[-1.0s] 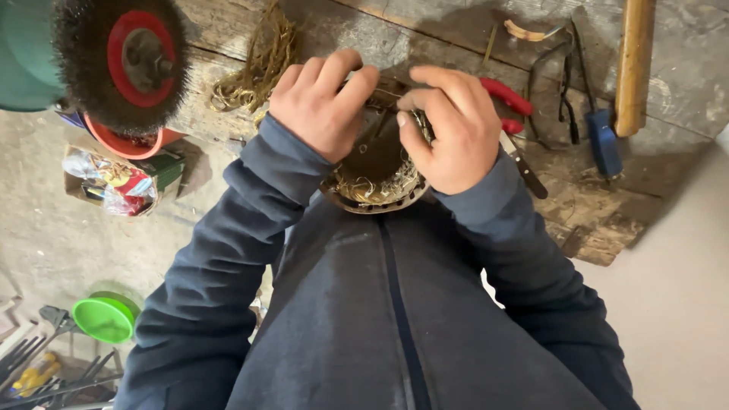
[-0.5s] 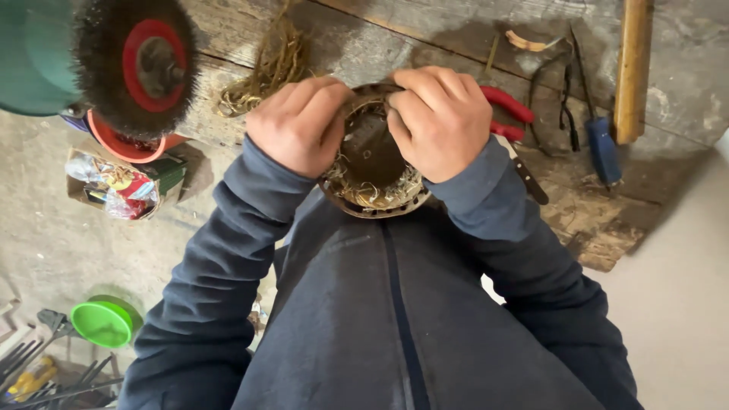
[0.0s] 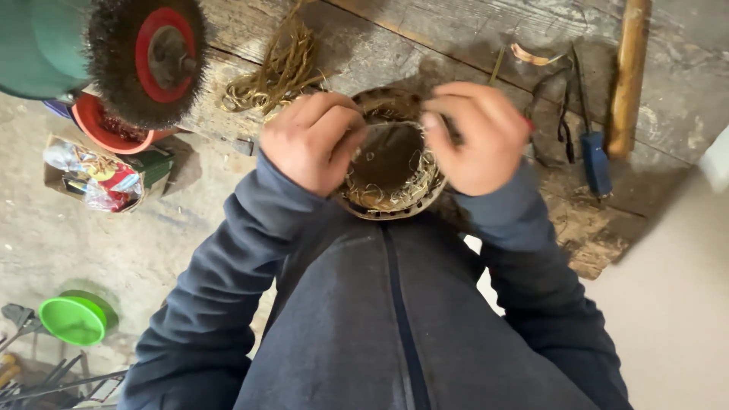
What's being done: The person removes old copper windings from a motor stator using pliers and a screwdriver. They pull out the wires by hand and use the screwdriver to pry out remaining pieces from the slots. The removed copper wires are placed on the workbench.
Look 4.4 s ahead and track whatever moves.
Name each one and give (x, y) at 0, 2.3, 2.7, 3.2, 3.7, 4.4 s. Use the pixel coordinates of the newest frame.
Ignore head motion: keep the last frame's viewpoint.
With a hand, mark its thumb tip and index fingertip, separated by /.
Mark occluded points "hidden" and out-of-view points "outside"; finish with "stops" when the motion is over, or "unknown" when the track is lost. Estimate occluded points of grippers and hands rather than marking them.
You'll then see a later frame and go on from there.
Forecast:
round motor stator with windings: (385, 155) (428, 126) (404, 126) (400, 139) stops
red-handled pliers: (529, 123) hidden (407, 134) (382, 140) (369, 125) (367, 129)
left hand: (355, 121)/(350, 116) (382, 168)/(384, 159) (323, 131)/(330, 146) (330, 153)/(319, 175) (344, 159)/(328, 178) (338, 163)/(321, 180)
right hand: (425, 117)/(430, 110) (448, 111)/(411, 91) (466, 128)/(410, 77) (411, 132)/(371, 82) (385, 110)/(347, 86) (390, 105)/(374, 82)

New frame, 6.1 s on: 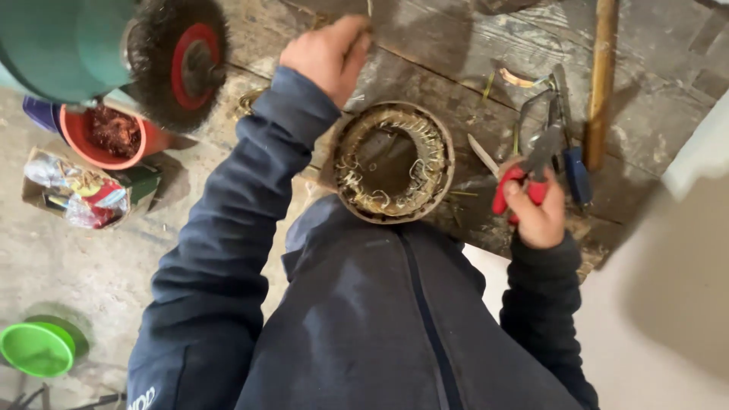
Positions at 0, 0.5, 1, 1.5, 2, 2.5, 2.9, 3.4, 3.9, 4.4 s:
red-handled pliers: (527, 177) (494, 176) (457, 167) (466, 158) stops
thin pale wire strand: (369, 11) hidden hidden hidden hidden hidden hidden hidden (393, 16) (393, 16)
right hand: (505, 183)/(505, 171) (477, 184)/(493, 173) (452, 185)/(476, 150) (469, 179)/(471, 158) (405, 181)/(424, 120) (403, 174)/(419, 131) (404, 133)/(400, 121) (401, 123)/(410, 129) (400, 141)/(413, 137) (413, 152)/(415, 150)

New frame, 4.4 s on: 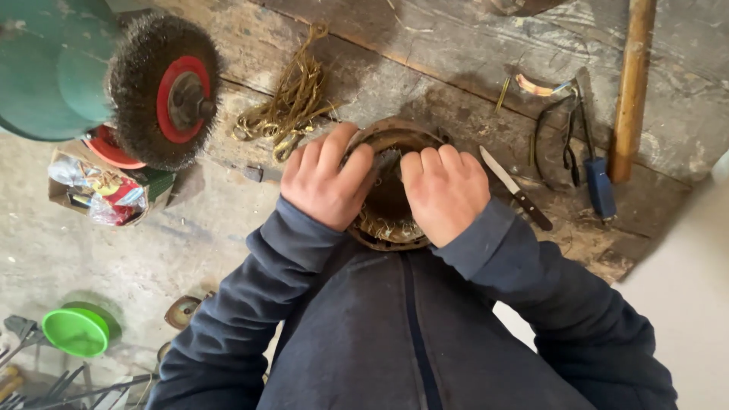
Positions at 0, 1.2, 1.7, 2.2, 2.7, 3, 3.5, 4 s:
left hand: (366, 167)/(366, 148) (369, 176)/(366, 170) (370, 173)/(368, 157) (335, 192)/(331, 175) (338, 215)/(336, 198) (342, 213)/(338, 195) (361, 214)/(361, 194) (363, 215)/(370, 198)
right hand: (417, 179)/(418, 178) (414, 165)/(418, 165) (399, 177)/(413, 171) (389, 164)/(382, 146) (393, 164)/(403, 167) (395, 198)/(401, 198) (376, 235)/(393, 223) (401, 240)/(403, 216)

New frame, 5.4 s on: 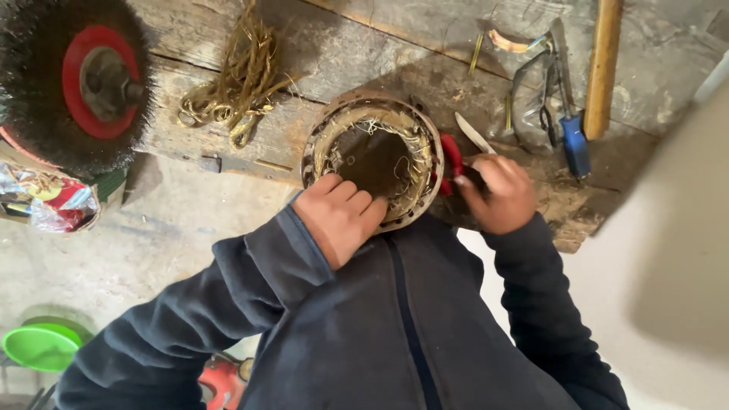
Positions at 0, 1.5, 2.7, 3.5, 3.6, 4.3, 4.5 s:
round motor stator with windings: (372, 163) (369, 155) (366, 157) (358, 161) (361, 162) (350, 152) (347, 146)
blue-handled screwdriver: (568, 118) (633, 160) (581, 148) (522, 185) (520, 187) (497, 234) (511, 269)
left hand: (369, 225)/(371, 212) (349, 221)/(361, 206) (350, 215)/(366, 206) (343, 201)/(358, 188) (344, 227)/(365, 199) (364, 230)/(380, 197) (350, 230)/(378, 193)
right hand: (463, 178)/(470, 166) (619, 178)/(633, 157) (560, 188)/(563, 159) (517, 219)/(525, 201) (514, 222)/(523, 200) (509, 261)/(528, 243) (527, 312)/(544, 284)

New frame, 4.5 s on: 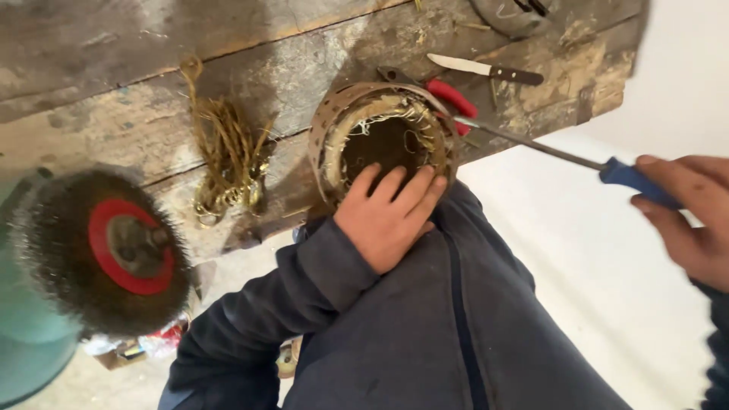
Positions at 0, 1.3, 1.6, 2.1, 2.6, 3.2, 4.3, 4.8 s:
round motor stator with windings: (384, 149) (362, 161) (366, 162) (369, 163) (376, 159) (376, 161) (368, 163) (351, 154)
blue-handled screwdriver: (601, 169) (595, 163) (610, 173) (613, 160) (610, 154) (607, 153) (544, 170) hidden
left hand: (432, 224)/(442, 176) (392, 264)/(405, 258) (394, 262)/(407, 255) (401, 262)/(411, 254) (405, 257)/(417, 248) (405, 260)/(418, 249) (404, 254)/(414, 245) (380, 190)/(387, 175)
right hand: (639, 200)/(648, 165) (646, 199)/(662, 140) (663, 205)/(679, 165) (666, 184)/(679, 162) (662, 182)/(676, 148) (655, 188)/(671, 146) (589, 221)/(627, 182) unknown

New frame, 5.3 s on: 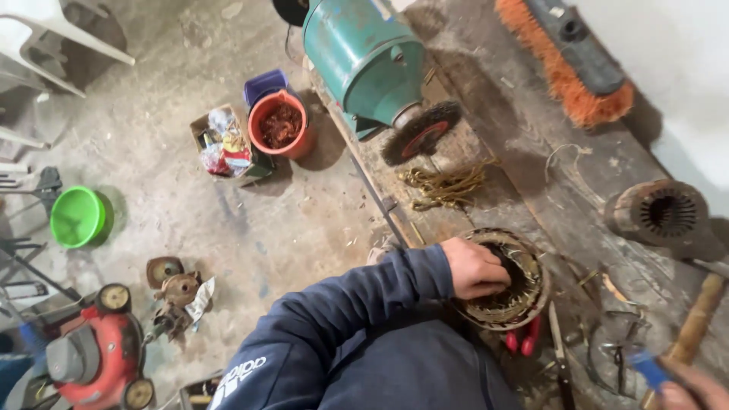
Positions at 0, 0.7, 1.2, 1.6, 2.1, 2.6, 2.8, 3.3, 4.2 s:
round motor stator with windings: (501, 279) (493, 291) (506, 274) (513, 253) (509, 243) (515, 260) (515, 259) (523, 262) (526, 251)
blue-handled screwdriver: hidden (581, 346) (620, 397) (580, 402) (585, 383) (584, 391) (557, 390) (523, 371) (492, 348)
left hand: (498, 289)/(505, 283) (492, 299)/(496, 295) (504, 325)/(487, 302) (493, 283)/(506, 268) (487, 289)/(483, 268) (492, 281)/(500, 279) (495, 283)/(499, 278) (498, 286)/(497, 265) (501, 273)/(492, 247)

